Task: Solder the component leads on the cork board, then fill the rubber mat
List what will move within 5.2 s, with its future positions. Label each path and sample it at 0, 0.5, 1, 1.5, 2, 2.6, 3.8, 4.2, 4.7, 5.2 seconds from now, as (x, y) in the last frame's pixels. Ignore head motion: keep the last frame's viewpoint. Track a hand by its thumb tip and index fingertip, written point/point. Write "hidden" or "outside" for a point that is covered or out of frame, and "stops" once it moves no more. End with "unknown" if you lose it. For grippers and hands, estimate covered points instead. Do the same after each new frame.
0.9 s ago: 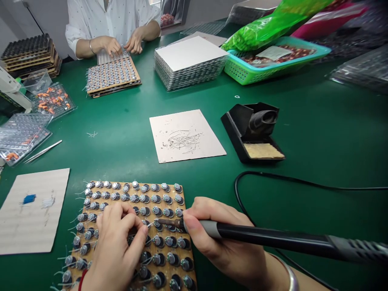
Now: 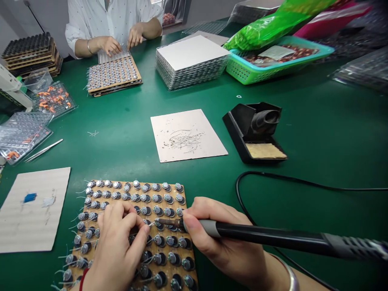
black soldering iron with grey grip: (253, 234) (272, 231) (261, 220) (276, 208) (276, 209) (244, 205) (261, 200) (244, 188) (240, 187) (235, 187)
small bunch of white wire leads: (150, 225) (150, 225) (147, 213) hidden hidden (149, 210) (149, 210) (147, 200) hidden hidden
left hand: (143, 222)/(142, 234) (143, 221)/(142, 234) (139, 211)/(139, 221) (151, 226)/(156, 234) (155, 225)/(159, 234) (141, 209)/(144, 215) (140, 209)/(142, 216) (137, 199)/(140, 205) (139, 202)/(147, 201) (140, 202)/(147, 200)
right hand: (185, 215)/(190, 230) (194, 212)/(197, 221) (190, 202)/(192, 212) (198, 195)/(199, 202) (198, 195)/(200, 201) (185, 194)/(189, 207) (192, 192)/(194, 202) (184, 181)/(186, 192) (181, 181)/(183, 194) (178, 181)/(182, 194)

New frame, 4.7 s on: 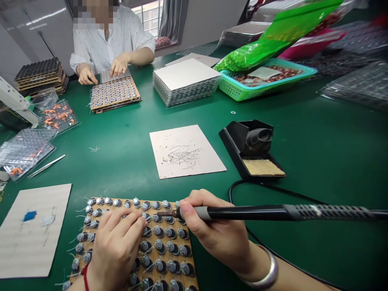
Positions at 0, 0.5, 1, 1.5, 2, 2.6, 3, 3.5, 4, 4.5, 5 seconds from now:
black soldering iron with grey grip: (239, 213) (235, 212) (237, 211) (251, 202) (234, 200) (235, 200) (233, 200) (231, 199) (230, 200) (287, 203) (297, 197)
left hand: (140, 222)/(149, 221) (141, 222)/(148, 221) (140, 222)/(147, 218) (140, 211)/(144, 212) (145, 206)/(148, 209) (146, 204)/(148, 208) (145, 206)/(149, 209) (145, 205)/(150, 209) (146, 206)/(149, 210) (139, 204)/(143, 207) (170, 212)/(172, 219)
right hand: (181, 203)/(184, 217) (178, 202)/(182, 216) (180, 202)/(184, 214) (189, 193)/(193, 203) (179, 193)/(181, 203) (181, 191)/(183, 202) (179, 193)/(181, 203) (178, 192)/(180, 202) (178, 192)/(181, 204) (205, 190)/(205, 199) (215, 183)/(215, 192)

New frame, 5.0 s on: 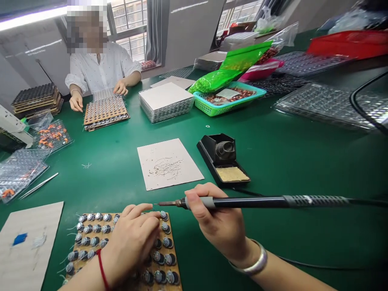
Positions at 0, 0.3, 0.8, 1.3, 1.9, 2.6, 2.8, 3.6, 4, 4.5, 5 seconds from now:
black soldering iron with grey grip: (242, 202) (223, 201) (216, 198) (212, 198) (212, 198) (232, 197) (237, 209) (215, 213) (215, 213) (246, 218) outside
left hand: (155, 223)/(158, 230) (141, 218)/(144, 221) (143, 220)/(148, 219) (143, 220)/(148, 219) (143, 220)/(149, 218) (141, 220)/(147, 218) (142, 227)/(148, 225) (145, 232)/(150, 231) (145, 232)/(150, 231) (144, 235)/(149, 231) outside
right hand: (188, 194)/(188, 202) (178, 197)/(180, 208) (173, 196)/(176, 208) (171, 198)/(175, 209) (171, 197)/(175, 210) (184, 194)/(187, 207) (182, 204)/(188, 218) (172, 210)/(177, 224) (171, 209)/(178, 225) (188, 207)/(191, 219) (204, 272)/(197, 266)

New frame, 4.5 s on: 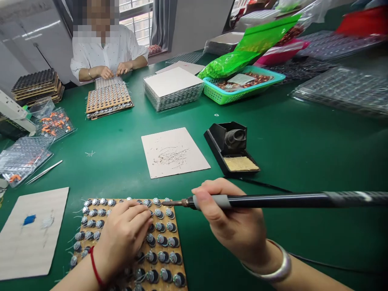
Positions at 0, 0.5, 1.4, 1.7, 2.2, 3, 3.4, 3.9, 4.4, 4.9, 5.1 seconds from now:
black soldering iron with grey grip: (258, 201) (273, 273) (239, 277) (234, 274) (234, 274) (257, 225) (259, 225) (259, 219) (236, 216) (234, 216) (236, 221)
left hand: (148, 218)/(153, 215) (126, 279)/(131, 280) (137, 273)/(142, 282) (137, 273)/(143, 282) (137, 273)/(144, 281) (144, 239)/(150, 242) (151, 230)/(158, 232) (149, 229)/(156, 231) (149, 226)/(155, 226) stops
right hand: (194, 191)/(198, 203) (211, 251)/(203, 247) (176, 266)/(181, 280) (174, 265)/(179, 279) (174, 265)/(179, 280) (192, 216)/(195, 226) (195, 212)/(195, 218) (195, 208)/(197, 214) (184, 208)/(188, 219) (183, 209)/(186, 218) (182, 212)/(186, 222)

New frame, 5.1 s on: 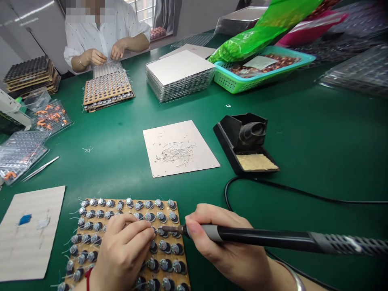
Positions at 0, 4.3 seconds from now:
left hand: (149, 233)/(157, 232) (145, 273)/(134, 259)

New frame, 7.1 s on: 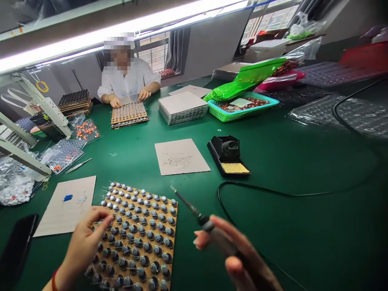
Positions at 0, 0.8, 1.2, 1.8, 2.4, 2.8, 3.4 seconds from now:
black soldering iron with grey grip: (233, 251) (224, 209) (222, 216) (218, 211) stops
cork board with rows of round components: (133, 236) (129, 231) (131, 226) stops
small bunch of white wire leads: (115, 216) (156, 225) stops
left hand: (115, 217)/(113, 222) (151, 223)/(151, 228) stops
right hand: (238, 259)/(211, 214) (189, 200)/(190, 203) (186, 208)/(188, 219) (182, 206)/(185, 219) (182, 206)/(186, 219) (183, 206)/(187, 218) (188, 204)/(191, 215)

